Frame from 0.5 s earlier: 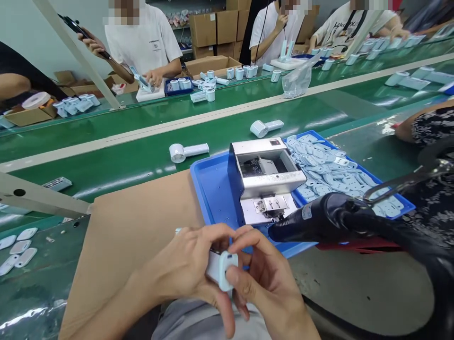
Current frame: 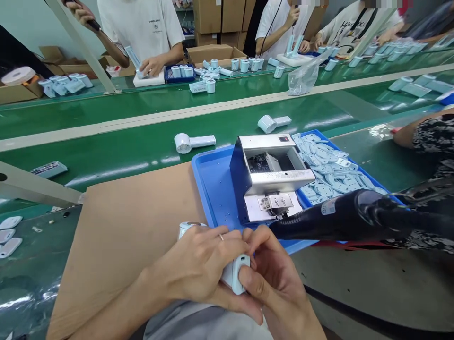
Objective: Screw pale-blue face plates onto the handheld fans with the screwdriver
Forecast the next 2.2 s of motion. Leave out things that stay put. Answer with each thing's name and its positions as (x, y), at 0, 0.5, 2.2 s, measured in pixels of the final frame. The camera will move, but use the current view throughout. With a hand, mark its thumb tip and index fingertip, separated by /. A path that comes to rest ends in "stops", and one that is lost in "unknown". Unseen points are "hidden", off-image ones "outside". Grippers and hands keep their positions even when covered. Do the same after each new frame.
pale-blue handheld fan: (223, 268) (212, 244) (213, 242)
black electric screwdriver: (337, 216) (336, 227) hidden
pale-blue face plate: (241, 273) (225, 241) (227, 245)
left hand: (275, 326)/(238, 262) (235, 241)/(235, 230) (240, 243)/(236, 240)

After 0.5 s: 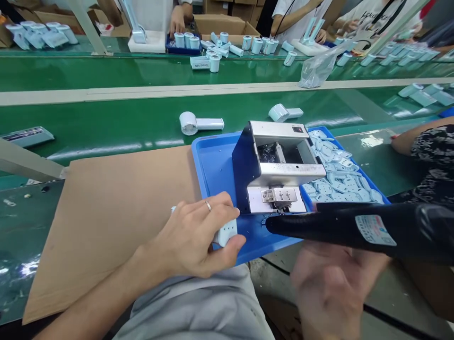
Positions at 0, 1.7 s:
left hand: (238, 232)/(239, 221) (244, 234)/(237, 230)

